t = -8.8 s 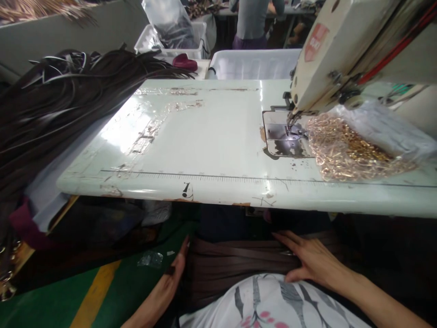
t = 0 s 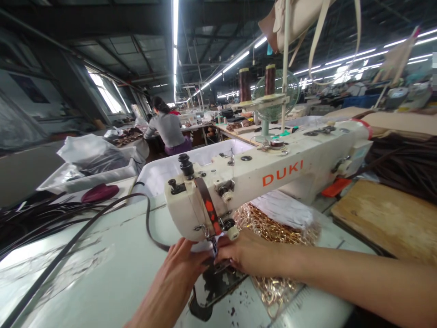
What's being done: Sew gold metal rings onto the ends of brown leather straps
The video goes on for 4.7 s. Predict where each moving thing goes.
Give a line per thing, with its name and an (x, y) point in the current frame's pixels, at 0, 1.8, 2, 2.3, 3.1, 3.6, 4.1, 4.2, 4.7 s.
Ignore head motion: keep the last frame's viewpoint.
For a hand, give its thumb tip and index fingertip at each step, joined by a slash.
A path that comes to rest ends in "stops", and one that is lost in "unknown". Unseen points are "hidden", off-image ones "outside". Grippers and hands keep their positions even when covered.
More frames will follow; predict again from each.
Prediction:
long brown leather strap: (146, 200) (128, 201) (129, 201) (127, 203) (128, 202) (128, 195) (136, 215) (138, 219) (136, 222)
small metal thread snips: hidden hidden (221, 264) (222, 264) (223, 276) (223, 284) hidden hidden hidden
right hand: (227, 262)/(216, 266) (234, 262)/(229, 261) (231, 258)/(227, 256) (232, 252)/(226, 254) (228, 243)/(227, 243) (232, 260)/(226, 262) (236, 242)/(230, 240) (225, 240)/(229, 238) (229, 239)/(228, 240)

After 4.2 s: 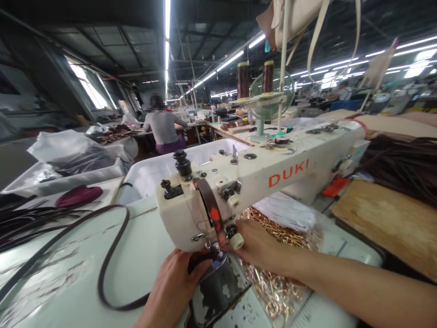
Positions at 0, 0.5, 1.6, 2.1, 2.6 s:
long brown leather strap: (123, 228) (121, 231) (144, 237) (128, 255) (128, 251)
left hand: (206, 260)/(206, 257) (204, 257)/(202, 253) (210, 284)/(217, 286) (201, 268)/(208, 261) (195, 270)/(203, 266)
right hand: (224, 247)/(229, 245) (229, 246)/(228, 247) (220, 254)/(220, 244) (216, 266)/(215, 250) (220, 263)/(215, 254)

